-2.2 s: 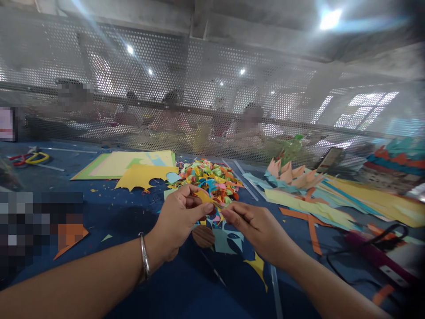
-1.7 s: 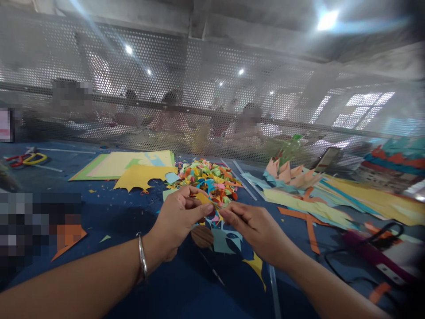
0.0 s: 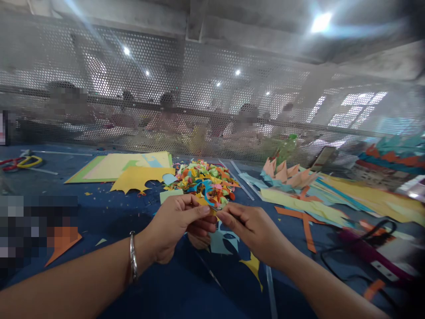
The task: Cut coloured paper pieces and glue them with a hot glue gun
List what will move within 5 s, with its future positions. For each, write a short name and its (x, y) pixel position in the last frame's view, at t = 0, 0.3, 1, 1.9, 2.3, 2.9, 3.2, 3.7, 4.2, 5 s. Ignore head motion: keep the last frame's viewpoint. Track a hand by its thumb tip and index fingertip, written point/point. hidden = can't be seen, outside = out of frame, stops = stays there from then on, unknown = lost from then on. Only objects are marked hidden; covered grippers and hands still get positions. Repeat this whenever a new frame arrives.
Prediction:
small yellow and blue paper cutout: (207, 206) (207, 206) (209, 209) (211, 211) (211, 212) (212, 214) (212, 215) (211, 216) (171, 233) (190, 220)
left hand: (214, 208)/(209, 214) (217, 209)/(210, 215) (218, 212)/(211, 218) (215, 210)/(208, 218) (217, 212)/(209, 219) (218, 218)/(209, 223) (219, 220)/(210, 225) (219, 222)/(211, 225) (179, 182)/(176, 177) (207, 232)/(208, 238)

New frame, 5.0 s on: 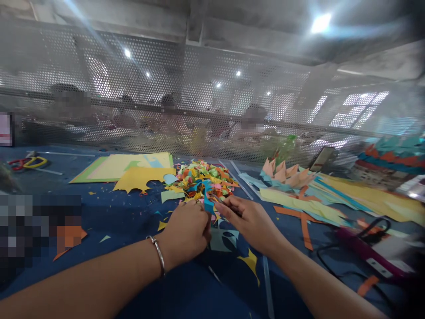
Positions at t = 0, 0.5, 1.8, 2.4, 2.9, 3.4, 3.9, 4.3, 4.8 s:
small yellow and blue paper cutout: (190, 217) (202, 209) (214, 208) hidden hidden (214, 210) stops
dark thread snips: (219, 202) (222, 223) (223, 228) stops
left hand: (207, 229)/(208, 235) (210, 197)/(205, 207) (215, 203)/(211, 211) (220, 218)/(219, 216) (217, 216)/(218, 218) (215, 220)/(215, 223) (218, 221)/(215, 212) (218, 224)/(215, 214) (217, 223)/(212, 212)
right hand: (217, 205)/(231, 220) (220, 222)/(227, 224) (220, 216)/(220, 219) (221, 218)/(218, 222) (221, 213)/(222, 216) (220, 213)/(220, 217) (218, 214)/(220, 217) (218, 216)/(220, 217) (219, 213)/(222, 212)

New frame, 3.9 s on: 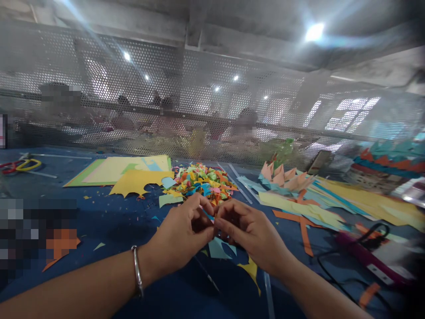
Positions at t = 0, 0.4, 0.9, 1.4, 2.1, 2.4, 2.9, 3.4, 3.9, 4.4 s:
small yellow and blue paper cutout: (210, 218) (210, 220) (212, 218) (213, 214) (213, 214) (214, 215) (216, 216) (202, 212) (202, 210) (192, 193)
thin blue pen refill: (207, 274) (207, 274) (207, 274) (207, 274) (207, 274) (207, 274) (207, 274) (207, 274) (203, 253) (205, 233)
left hand: (218, 228)/(214, 218) (218, 230)/(214, 221) (217, 230)/(212, 218) (214, 229)/(209, 219) (213, 227)/(208, 221) (213, 231)/(209, 223) (215, 229)/(205, 218) (208, 209)/(199, 203) (206, 204)/(201, 204) (196, 192)/(191, 192)
right hand: (217, 220)/(219, 223) (217, 222)/(220, 223) (219, 219)/(221, 218) (219, 216)/(217, 217) (217, 218)/(218, 224) (218, 220)/(219, 224) (221, 212)/(222, 223) (213, 238)/(218, 245) (215, 271)/(212, 272) (220, 244)/(220, 246)

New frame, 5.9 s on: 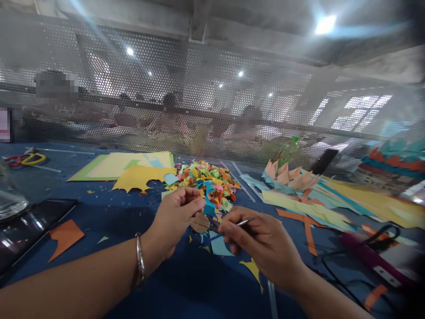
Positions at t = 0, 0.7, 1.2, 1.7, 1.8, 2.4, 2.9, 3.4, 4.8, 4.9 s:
small yellow and blue paper cutout: (203, 201) (208, 205) (215, 212) (213, 216) (214, 217) (216, 212) (214, 211) (211, 212) (213, 217) (213, 218)
thin blue pen refill: (234, 226) (246, 200) (246, 198) (250, 199) (249, 200) (251, 204) (250, 205) (250, 205) (251, 214) (251, 214)
left hand: (207, 199)/(202, 196) (215, 205)/(208, 201) (210, 193)/(213, 206) (217, 202)/(213, 217) (219, 204)/(213, 219) (220, 211)/(216, 213) (220, 212)/(213, 196) (215, 204)/(209, 192) (217, 220)/(210, 210) (217, 221)/(210, 210)
right hand: (221, 226)/(223, 237) (244, 194)/(237, 200) (244, 192)/(237, 198) (242, 195)/(237, 202) (244, 194)/(238, 202) (235, 200)/(234, 212) (231, 202)/(232, 222) (229, 203)/(228, 219) (226, 216)/(228, 224) (226, 217)/(227, 224)

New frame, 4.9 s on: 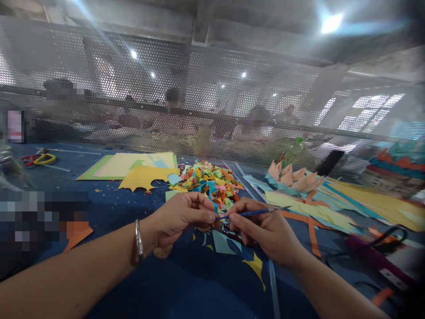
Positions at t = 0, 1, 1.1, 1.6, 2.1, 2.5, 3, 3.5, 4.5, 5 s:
small yellow and blue paper cutout: (216, 216) (215, 211) (215, 211) (214, 210) (213, 211) (210, 203) (202, 199) stops
thin blue pen refill: (254, 213) (255, 208) (256, 207) (256, 206) (256, 207) (256, 203) stops
left hand: (220, 219)/(213, 209) (218, 213)/(212, 205) (218, 212)/(211, 203) (217, 211)/(210, 202) (217, 211)/(210, 201) (214, 210)/(211, 198) (214, 209)/(209, 197) (214, 212)/(208, 199) (217, 211)/(209, 197) (213, 212)/(206, 201)
right hand: (229, 215)/(230, 223) (233, 207)/(237, 219) (234, 206)/(238, 217) (237, 205)/(241, 219) (237, 205)/(240, 218) (242, 201)/(245, 214) stops

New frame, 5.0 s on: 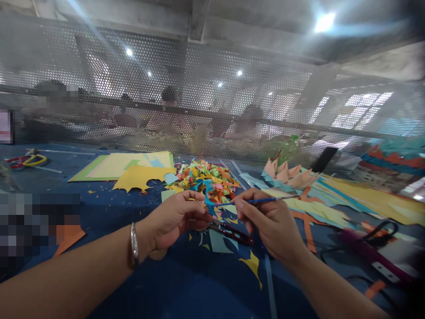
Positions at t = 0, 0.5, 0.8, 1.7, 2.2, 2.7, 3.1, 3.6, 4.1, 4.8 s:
small yellow and blue paper cutout: (195, 200) (201, 202) (202, 203) (201, 208) (200, 211) (199, 207) (197, 205) hidden hidden hidden
thin blue pen refill: (252, 201) (255, 200) (255, 201) (254, 203) (252, 202) (252, 201) (256, 200) (239, 208) (219, 246) hidden
small yellow paper scrap: (154, 242) (154, 242) (154, 242) (154, 242) (154, 242) (154, 242) (154, 242) (154, 242) (153, 234) (200, 219)
left hand: (209, 211)/(202, 201) (207, 208)/(200, 201) (206, 209)/(201, 205) (204, 215)/(202, 207) (199, 218)/(198, 212) (198, 221)/(202, 209) (193, 206)/(197, 205) (162, 250)/(172, 225) (159, 236)/(160, 236) (201, 212)/(196, 222)
right hand: (237, 201)/(240, 214) (240, 198)/(242, 210) (239, 198)/(242, 211) (232, 203)/(234, 215) (230, 204)/(234, 214) (230, 204)/(234, 215) (233, 202)/(236, 213) (220, 223)/(230, 240) (216, 238)/(240, 248) (209, 234)/(218, 244)

